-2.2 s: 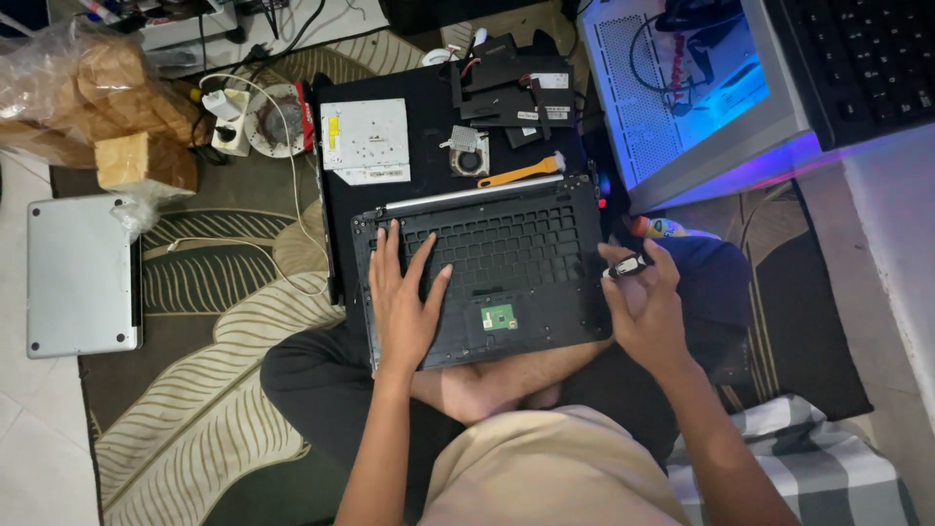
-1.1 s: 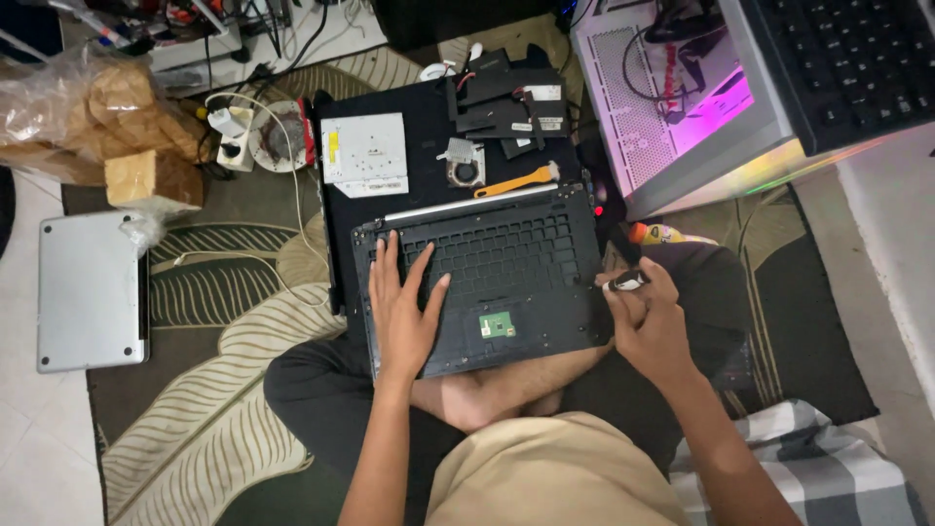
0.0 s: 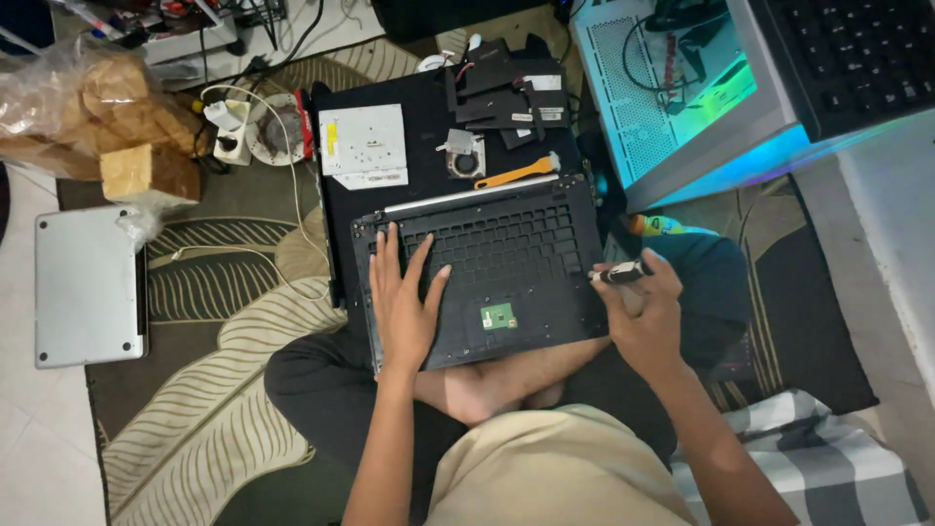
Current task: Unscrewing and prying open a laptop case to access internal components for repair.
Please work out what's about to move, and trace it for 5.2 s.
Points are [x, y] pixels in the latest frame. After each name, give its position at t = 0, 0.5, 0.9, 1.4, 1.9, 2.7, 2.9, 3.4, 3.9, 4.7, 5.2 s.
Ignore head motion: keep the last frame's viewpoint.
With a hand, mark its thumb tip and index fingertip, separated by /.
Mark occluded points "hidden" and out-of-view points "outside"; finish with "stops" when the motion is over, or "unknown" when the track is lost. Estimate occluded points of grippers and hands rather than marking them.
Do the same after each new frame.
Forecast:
black and white screwdriver: [621, 273] [607, 279] [619, 307] [622, 313] [628, 311] [619, 324] [705, 319] hidden hidden [808, 312] [568, 270]
right hand: [603, 283]/[633, 262] [587, 293]/[621, 258] [600, 317]/[652, 285] [599, 323]/[650, 294] [602, 322]/[663, 291] [597, 329]/[627, 309] [670, 322]/[731, 299] [730, 359]/[754, 354] [726, 351]/[746, 353] [772, 302]/[796, 293] [552, 284]/[590, 238]

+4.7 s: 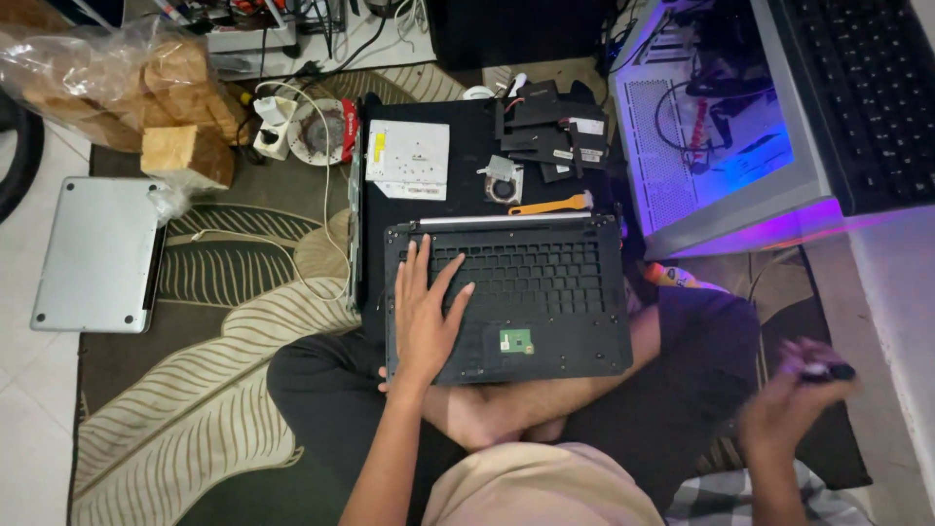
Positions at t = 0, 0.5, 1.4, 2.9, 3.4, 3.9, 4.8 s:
black and white screwdriver: [823, 373] [595, 301] [576, 308] [578, 273] [589, 268] [578, 273] [533, 265]
black laptop keyboard case: [507, 301] [505, 298] [508, 298] [507, 273] stops
right hand: [787, 359]/[812, 353] [577, 312]/[621, 273] [559, 320]/[596, 285] [558, 279]/[599, 249] [565, 279]/[620, 251] [562, 278]/[609, 250] [516, 278]/[557, 242]

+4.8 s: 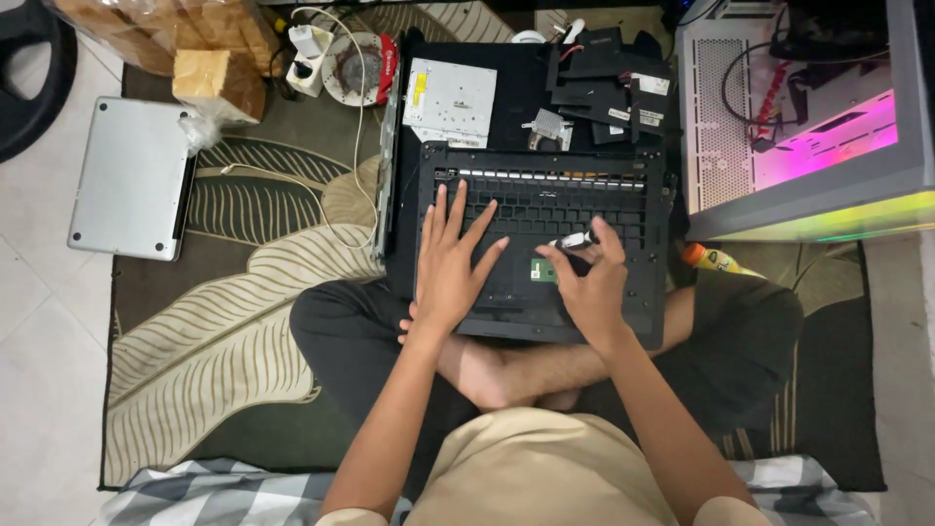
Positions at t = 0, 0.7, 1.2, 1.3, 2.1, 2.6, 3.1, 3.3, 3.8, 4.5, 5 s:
black and white screwdriver: [574, 240] [581, 239] [574, 243] [569, 245] [508, 130] [510, 143] [505, 108] [582, 141] [607, 366] [575, 361] [568, 359]
left hand: [505, 240]/[495, 203] [504, 241]/[494, 205] [503, 240]/[493, 204] [503, 240]/[493, 203] [504, 243]/[495, 211] [501, 242]/[488, 217] [499, 241]/[488, 214] [498, 245]/[492, 212] [557, 277]/[566, 254] [550, 285]/[563, 281] [552, 284]/[562, 280]
right hand: [553, 252]/[604, 217] [566, 249]/[613, 218] [548, 251]/[601, 219] [549, 247]/[597, 212] [535, 140]/[530, 121] [575, 138]/[574, 132] [531, 128]/[530, 110] [584, 176]/[597, 150] [586, 346]/[587, 329] [555, 341]/[552, 332] [546, 341]/[547, 327]

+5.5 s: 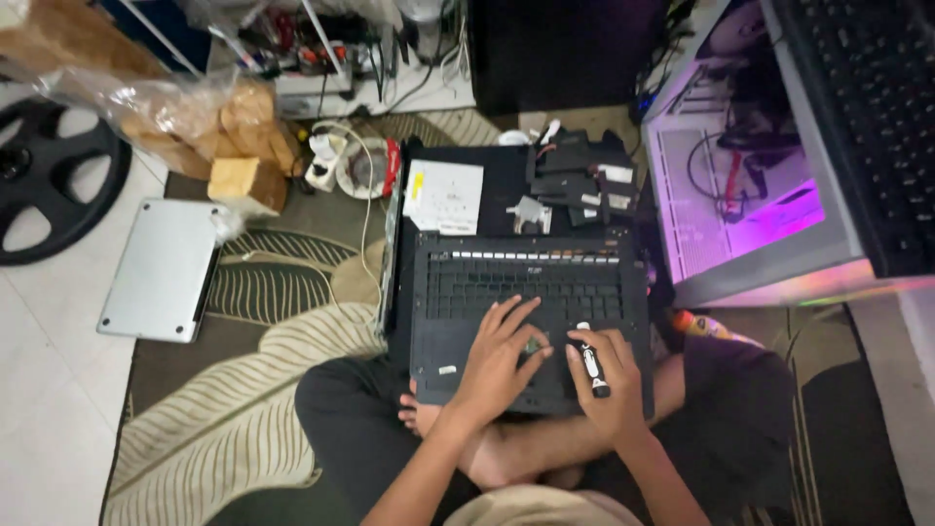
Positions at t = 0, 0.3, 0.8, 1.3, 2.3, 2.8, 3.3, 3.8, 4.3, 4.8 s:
left hand: [547, 354]/[539, 349] [544, 355]/[537, 351] [549, 358]/[539, 350] [547, 354]/[539, 349] [544, 352]/[538, 346] [529, 338]/[523, 334] [527, 338]/[516, 315] [524, 336]/[519, 309] [531, 344]/[523, 317] [544, 348]/[552, 324]
right hand: [573, 358]/[572, 338] [567, 355]/[566, 336] [565, 356]/[564, 335] [564, 357]/[563, 336] [564, 357]/[563, 337] [564, 355]/[562, 335] [560, 354]/[559, 333] stops

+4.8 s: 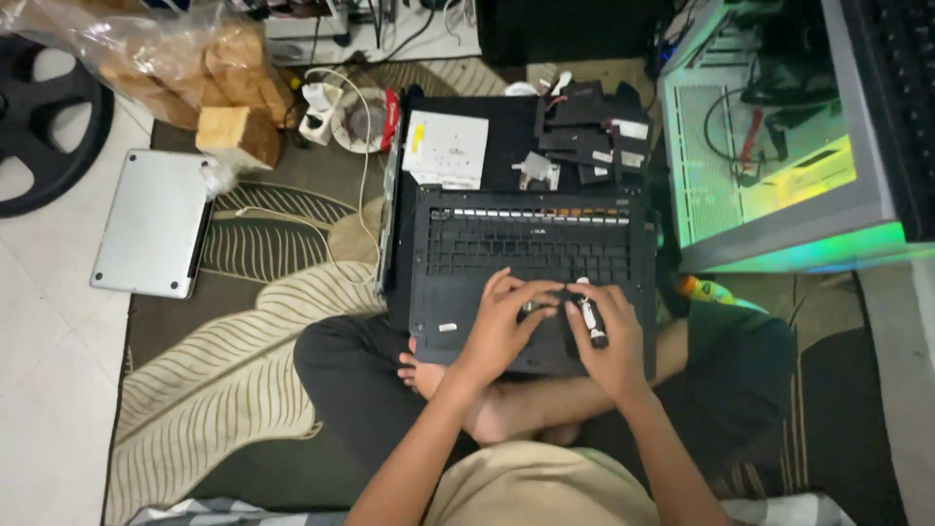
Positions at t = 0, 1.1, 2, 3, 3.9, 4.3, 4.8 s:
black and white screwdriver: [590, 317] [606, 298] [594, 298] [576, 269] stops
left hand: [550, 308]/[560, 283] [547, 321]/[543, 304] stops
right hand: [569, 305]/[568, 286] [587, 292]/[579, 295] [575, 293]/[570, 297] [555, 265]/[564, 301] stops

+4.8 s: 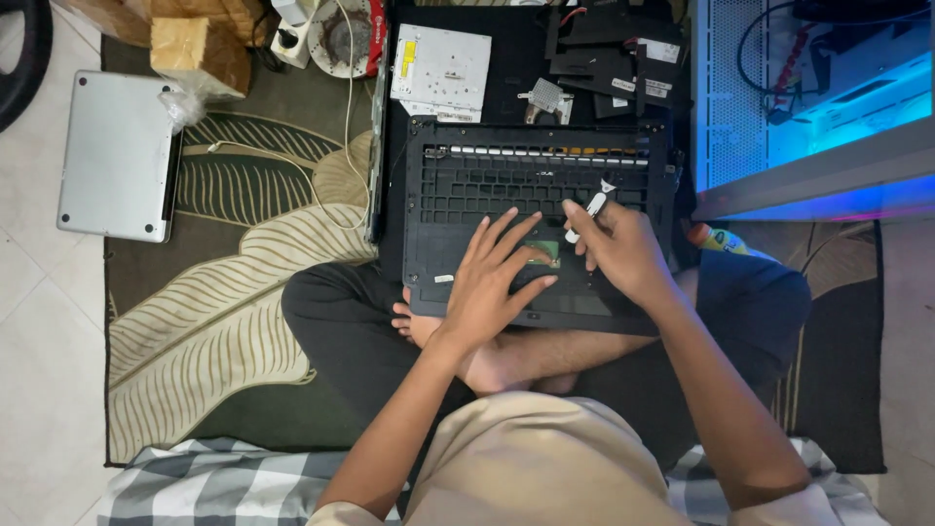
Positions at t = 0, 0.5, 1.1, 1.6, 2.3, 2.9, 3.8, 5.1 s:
black and white screwdriver: [592, 209] [625, 208] [592, 270] [587, 261] [584, 256] [588, 258] [587, 257] [598, 259]
left hand: [554, 277]/[547, 260] [553, 275]/[549, 252] [517, 248]/[523, 200] [526, 250]/[524, 199] stops
right hand: [569, 208]/[574, 246] [608, 202]/[596, 217] [561, 267]/[565, 250] [558, 259]/[562, 252] [560, 255]/[563, 251] [559, 257]/[560, 253] [559, 256]/[560, 253] [576, 253]/[578, 257]

